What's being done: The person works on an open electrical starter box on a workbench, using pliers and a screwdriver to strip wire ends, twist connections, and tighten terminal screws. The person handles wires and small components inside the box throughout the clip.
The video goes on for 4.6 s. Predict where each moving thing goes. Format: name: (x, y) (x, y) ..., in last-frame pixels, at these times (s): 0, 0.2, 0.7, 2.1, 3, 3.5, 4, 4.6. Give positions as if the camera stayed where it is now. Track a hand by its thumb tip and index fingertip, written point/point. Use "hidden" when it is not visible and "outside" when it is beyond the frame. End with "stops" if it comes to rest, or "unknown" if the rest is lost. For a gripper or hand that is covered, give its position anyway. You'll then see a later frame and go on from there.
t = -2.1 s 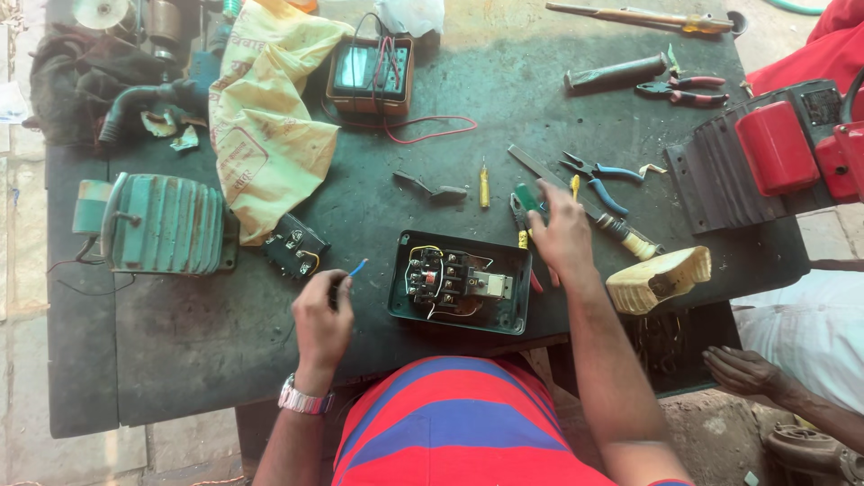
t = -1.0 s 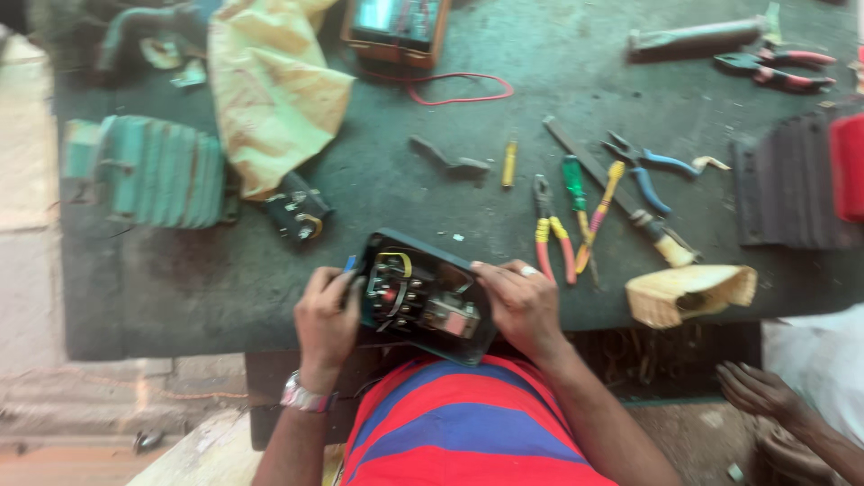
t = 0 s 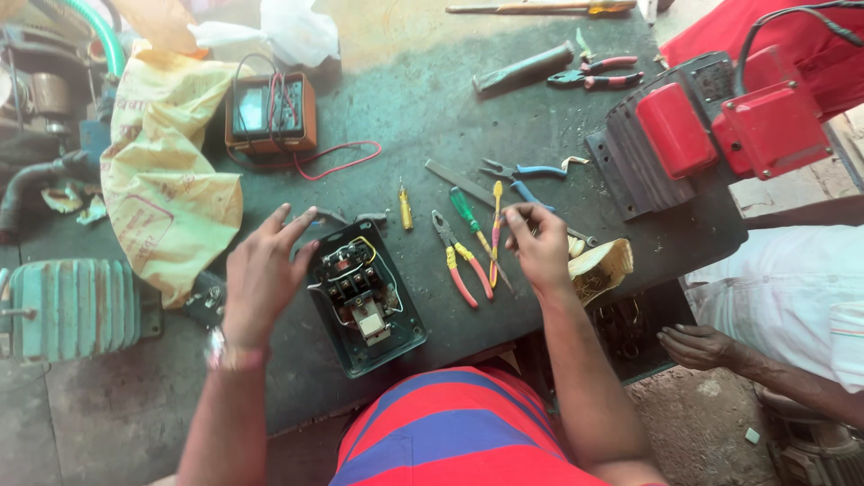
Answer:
red and yellow handled pliers: (458, 257) (458, 257) (458, 257) (458, 257) (458, 257) (458, 257) (466, 255) (502, 284)
small thin stripped wire: hidden hidden (457, 314) (439, 289) (430, 279) (395, 261) (418, 283) (425, 289)
left hand: (320, 240)/(314, 210) (423, 270)/(424, 244) (446, 321)/(452, 312) (438, 294)/(424, 279) (431, 285)/(419, 275) (393, 269)/(393, 250) (411, 285)/(417, 272) (422, 294)/(410, 289)
right hand: (509, 212)/(503, 216) (509, 235)/(499, 235) (468, 298)/(453, 302) (451, 298)/(452, 275) (465, 267)/(460, 262) (480, 239)/(480, 235) (466, 269)/(462, 249) (514, 291)/(493, 248)

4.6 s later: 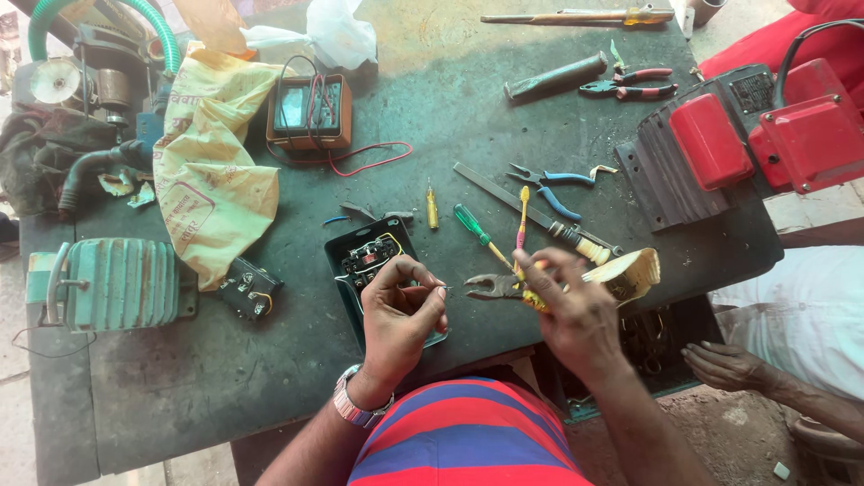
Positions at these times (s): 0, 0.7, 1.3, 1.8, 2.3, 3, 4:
red and yellow handled pliers: (521, 289) (527, 294) (511, 339) (505, 368) (514, 376) (529, 321) (534, 315)
small thin stripped wire: (445, 288) (461, 293) (457, 315) (450, 334) (461, 334) (449, 314) (468, 307)
left hand: (442, 292)/(431, 286) (461, 298)/(447, 294) (459, 325)/(452, 323) (443, 345)/(441, 340) (453, 343)/(443, 342) (449, 319)/(426, 318) (470, 310)/(443, 320)
right hand: (533, 297)/(515, 253) (545, 294)/(528, 259) (521, 369)/(519, 328) (522, 385)/(491, 366) (550, 405)/(492, 377) (539, 328)/(524, 289) (532, 327)/(540, 299)

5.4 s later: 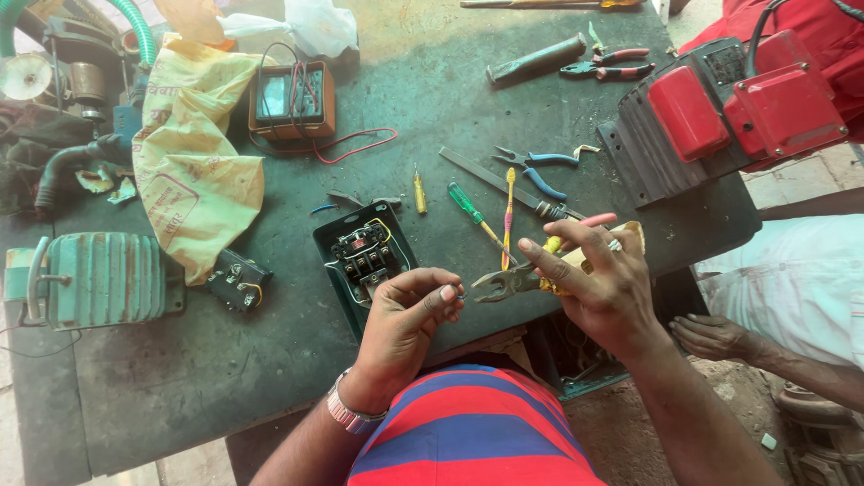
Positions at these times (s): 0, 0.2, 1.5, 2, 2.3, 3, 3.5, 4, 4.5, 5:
red and yellow handled pliers: (529, 275) (514, 285) (512, 347) (507, 372) (499, 382) (462, 364) (502, 329) (541, 351) (507, 333) (457, 273)
small thin stripped wire: (462, 288) (461, 291) (463, 294) (467, 297) (456, 283) (468, 288) (459, 284) (454, 299) (413, 269) (411, 266)
left hand: (447, 292)/(454, 281) (453, 294)/(462, 284) (459, 296)/(465, 290) (461, 297)/(468, 291) (451, 282)/(457, 276) (461, 289)/(467, 282) (455, 287)/(460, 279) (450, 300)/(454, 295) (405, 271)/(409, 265) (399, 265)/(405, 258)
right hand: (547, 273)/(523, 246) (547, 272)/(518, 248) (532, 345)/(496, 333) (551, 371)/(487, 340) (524, 365)/(492, 349) (535, 304)/(517, 261) (519, 308)/(511, 267) (511, 365)/(486, 338) (478, 372)/(460, 307) (481, 291)/(478, 250)

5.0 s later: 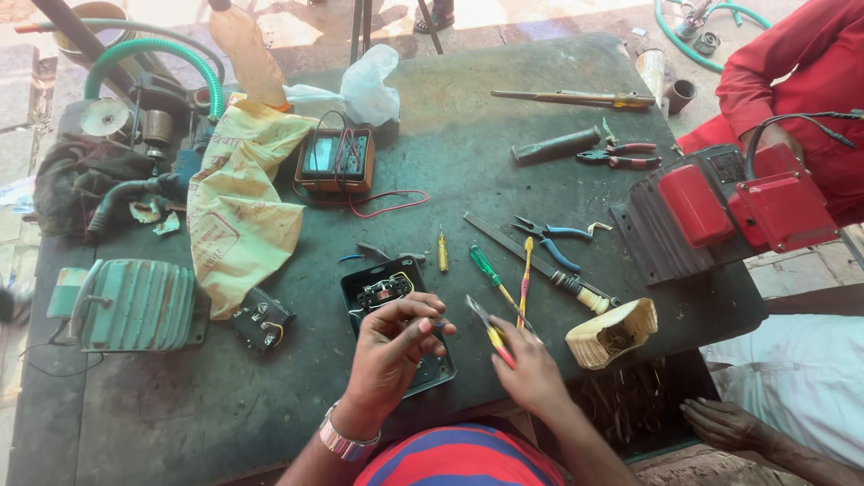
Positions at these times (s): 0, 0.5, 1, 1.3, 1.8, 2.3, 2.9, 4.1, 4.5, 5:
open black starter box: (390, 311) (390, 311) (394, 329) (396, 338) (397, 347) stops
red and yellow handled pliers: (494, 335) (462, 344) stops
green handled screwdriver: (499, 283) (488, 270) (469, 259) (424, 277) (393, 285) (364, 298) (352, 295) (375, 289) (366, 297) (384, 295)
small thin stripped wire: (437, 324) (355, 311) (344, 281) (333, 306) (362, 317) stops
left hand: (426, 322)/(432, 315) (342, 301)/(349, 296) (338, 279)/(336, 279) (331, 306)/(329, 304) (353, 325)/(354, 319) (358, 322)/(365, 320) stops
right hand: (495, 356)/(495, 314) (489, 280)/(498, 254) (479, 266)/(507, 218) (448, 284)/(474, 241) (418, 290)/(430, 249) (389, 305)/(374, 276) (367, 305)/(363, 275) (386, 272)/(379, 279) (360, 281)/(365, 283) (370, 293)/(349, 269)

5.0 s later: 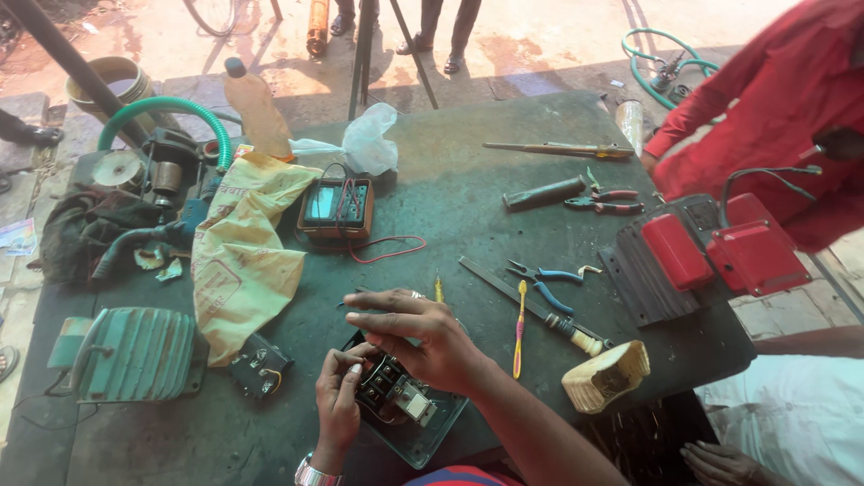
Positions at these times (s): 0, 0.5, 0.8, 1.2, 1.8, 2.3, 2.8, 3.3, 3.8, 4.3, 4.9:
green handled screwdriver: (391, 341) (405, 339) (401, 332) (398, 329) (379, 328) (383, 325) (466, 260) (474, 282) stops
small thin stripped wire: (363, 364) (362, 362) (363, 360) (364, 361) (364, 361) (366, 361) (368, 362) (385, 367) stops
left hand: (357, 364)/(363, 364) (355, 363)/(359, 363) (355, 362)/(361, 361) (357, 363)/(362, 361) (359, 363)/(363, 361) (363, 362)/(363, 362) (362, 366)/(362, 365) (380, 364)/(378, 355) (385, 371)/(385, 364) (380, 374)/(373, 370) (375, 384)/(371, 367)
right hand: (373, 340)/(353, 317) (375, 347)/(363, 320) (382, 344)/(361, 315) (375, 342)/(355, 311) (382, 338)/(362, 313) (390, 321)/(370, 294) (487, 272)/(497, 260) (458, 320)/(461, 309) (395, 374)/(386, 359) (406, 351)/(392, 351) (396, 364)/(389, 357)

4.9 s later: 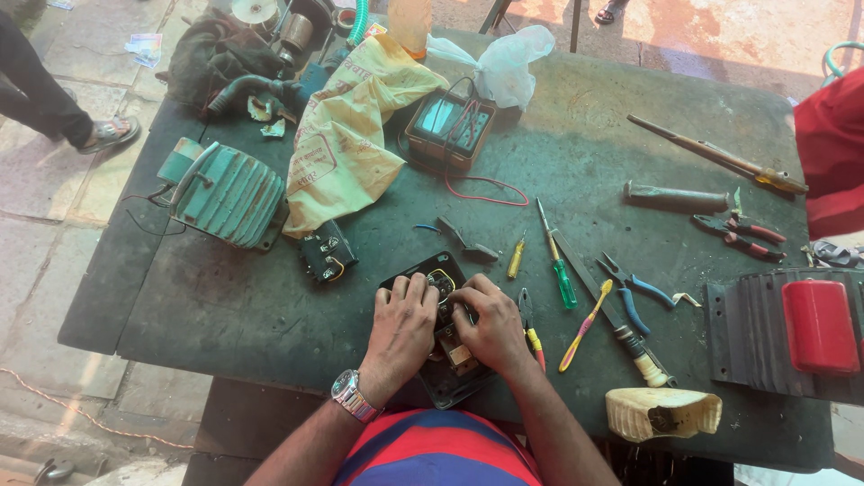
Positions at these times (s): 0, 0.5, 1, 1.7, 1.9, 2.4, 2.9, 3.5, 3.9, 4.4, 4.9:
small thin stripped wire: (444, 302) (443, 302) (444, 300) (441, 301) (441, 300) (441, 301) (439, 303) (436, 300) (448, 299) (469, 316) (483, 324)
left hand: (427, 315)/(430, 298) (422, 319)/(428, 296) (427, 316)/(435, 300) (427, 314)/(429, 305) (426, 315)/(429, 305) (432, 311)/(429, 305) (436, 306)/(426, 299) (439, 304)/(421, 307) (447, 306)/(438, 285) (468, 333)/(466, 322) (474, 329)/(477, 323)
right hand: (456, 306)/(452, 297) (454, 307)/(451, 295) (451, 307)/(453, 300) (451, 306)/(447, 298) (448, 305)/(446, 296) (450, 304)/(449, 294) (448, 307)/(444, 295) (475, 294)/(468, 275) (478, 293)/(478, 273) (474, 312)/(474, 296) (491, 329)/(493, 318)

